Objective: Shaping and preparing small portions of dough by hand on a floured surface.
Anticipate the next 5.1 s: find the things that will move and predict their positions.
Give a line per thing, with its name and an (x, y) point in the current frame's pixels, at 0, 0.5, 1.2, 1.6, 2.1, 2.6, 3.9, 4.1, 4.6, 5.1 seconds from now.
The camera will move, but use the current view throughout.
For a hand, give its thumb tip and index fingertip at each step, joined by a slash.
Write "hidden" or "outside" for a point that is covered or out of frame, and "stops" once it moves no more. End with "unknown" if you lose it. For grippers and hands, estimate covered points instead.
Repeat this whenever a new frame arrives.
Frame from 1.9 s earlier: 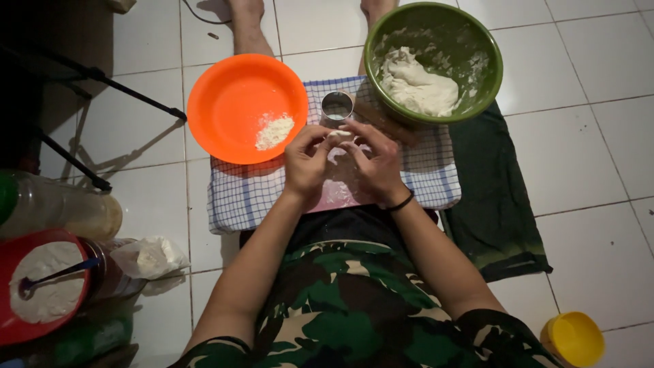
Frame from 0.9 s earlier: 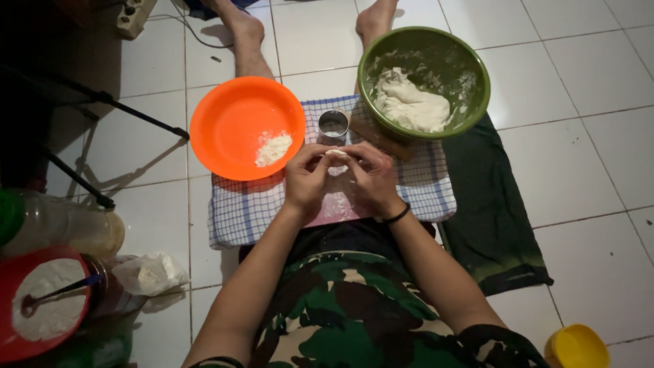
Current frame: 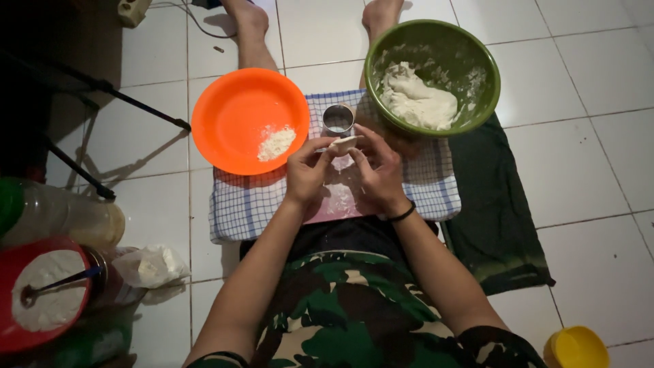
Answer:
left hand: (334, 145)/(336, 137) (335, 147)/(332, 143) (354, 158)/(339, 133) (352, 153)/(351, 145) (343, 149)/(345, 145) (333, 148)/(333, 145) (341, 150)/(340, 142) (343, 153)/(341, 145) (336, 147)/(333, 142) (346, 154)/(338, 139)
right hand: (351, 150)/(354, 124) (348, 153)/(348, 133) (343, 159)/(344, 147) (344, 160)/(345, 147) (339, 161)/(343, 148) (336, 169)/(336, 151) (344, 159)/(342, 147) (346, 159)/(341, 149) (345, 158)/(347, 138) (348, 157)/(346, 147)

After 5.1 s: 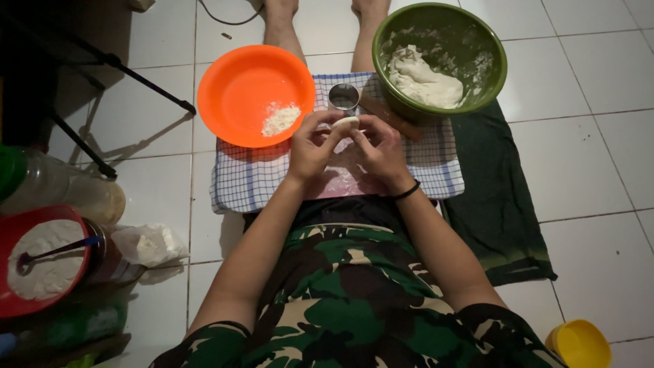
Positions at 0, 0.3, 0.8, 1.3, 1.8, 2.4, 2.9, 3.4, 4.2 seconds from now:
left hand: (350, 128)/(343, 113) (346, 130)/(343, 127) (349, 134)/(345, 126) (351, 133)/(345, 123) (350, 134)/(344, 128) (347, 128)/(345, 125) (346, 128)/(342, 117) (349, 132)/(342, 127) (387, 256)/(397, 248)
right hand: (352, 132)/(350, 123) (349, 136)/(345, 127) (349, 137)/(349, 128) (345, 137)/(343, 132) (348, 140)/(344, 133) (351, 135)/(352, 115) (352, 134)/(354, 132) (350, 134)/(353, 109) (362, 121)/(364, 110)

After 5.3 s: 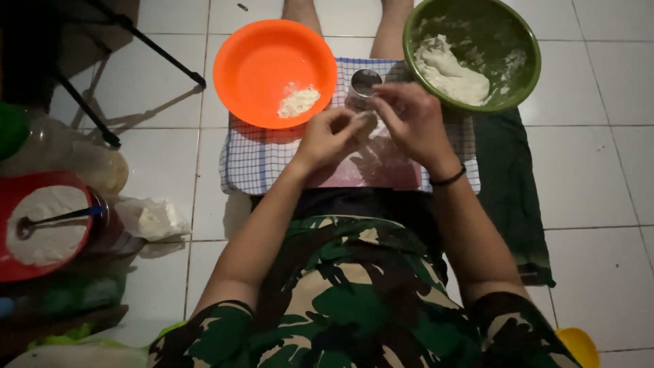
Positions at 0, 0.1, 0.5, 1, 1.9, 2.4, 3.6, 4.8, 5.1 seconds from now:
left hand: (367, 130)/(364, 123) (365, 137)/(366, 127) (367, 134)/(366, 140) (357, 141)/(362, 130) (341, 116)/(361, 121) (349, 118)/(357, 120) (364, 138)/(362, 112) (345, 124)/(358, 119) (347, 125)/(354, 121)
right hand: (369, 103)/(370, 90) (359, 98)/(350, 90) (322, 99)/(314, 91) (318, 96)/(314, 95) (372, 109)/(365, 107) (370, 144)/(354, 123) (378, 123)/(380, 114) (351, 111)/(350, 104) (371, 124)/(366, 123)

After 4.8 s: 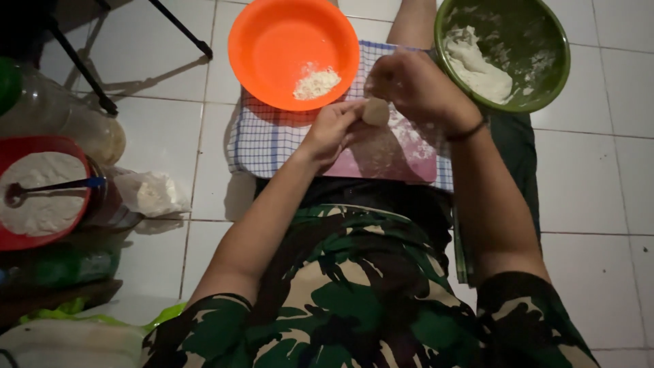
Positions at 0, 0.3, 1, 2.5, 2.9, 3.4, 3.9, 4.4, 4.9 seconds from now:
left hand: (361, 107)/(375, 103) (364, 108)/(370, 105) (366, 106)/(373, 105) (373, 122)/(375, 115) (376, 124)/(378, 115) (382, 134)/(380, 112) (368, 118)/(370, 112) (376, 129)/(376, 105) (374, 117)/(375, 105)
right hand: (372, 93)/(372, 86) (391, 110)/(385, 108) (379, 144)/(373, 130) (379, 128)/(380, 126) (378, 133)/(378, 125) (385, 127)/(384, 121) (379, 129)/(383, 109) (384, 124)/(384, 120) (378, 128)/(381, 119)

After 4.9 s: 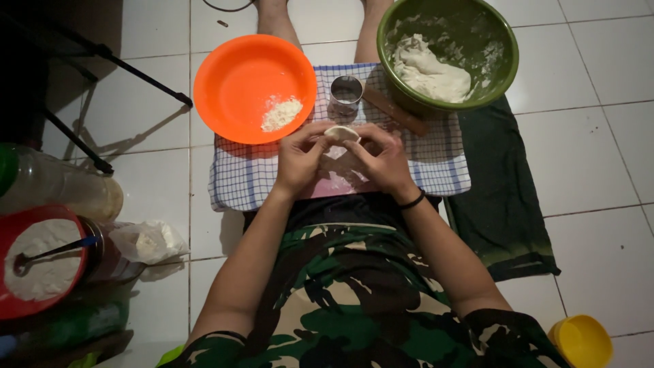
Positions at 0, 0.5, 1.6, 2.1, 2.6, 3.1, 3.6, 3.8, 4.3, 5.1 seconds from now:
left hand: (339, 136)/(336, 125) (339, 141)/(333, 116) (340, 148)/(339, 136) (341, 142)/(338, 142) (352, 160)/(343, 133) (336, 138)/(337, 129) (349, 154)/(344, 132) (343, 142)/(340, 130) (349, 152)/(343, 133) (341, 140)/(334, 132)

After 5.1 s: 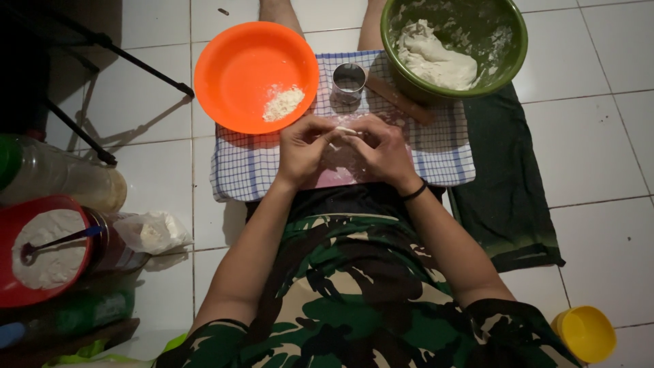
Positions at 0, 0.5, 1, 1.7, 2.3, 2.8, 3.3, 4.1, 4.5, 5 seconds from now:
left hand: (343, 130)/(336, 121) (339, 126)/(339, 121) (350, 138)/(347, 127) (336, 121)/(334, 117) (354, 144)/(347, 117) (339, 127)/(340, 119) (340, 132)/(344, 128) (351, 138)/(350, 123) (343, 131)/(345, 125) (336, 127)/(338, 126)
right hand: (346, 141)/(346, 133) (349, 133)/(349, 129) (351, 133)/(352, 128) (343, 139)/(347, 117) (351, 131)/(352, 126) (349, 135)/(349, 123) (348, 138)/(347, 131) (350, 134)/(351, 129) (348, 140)/(348, 132) (343, 144)/(344, 131)

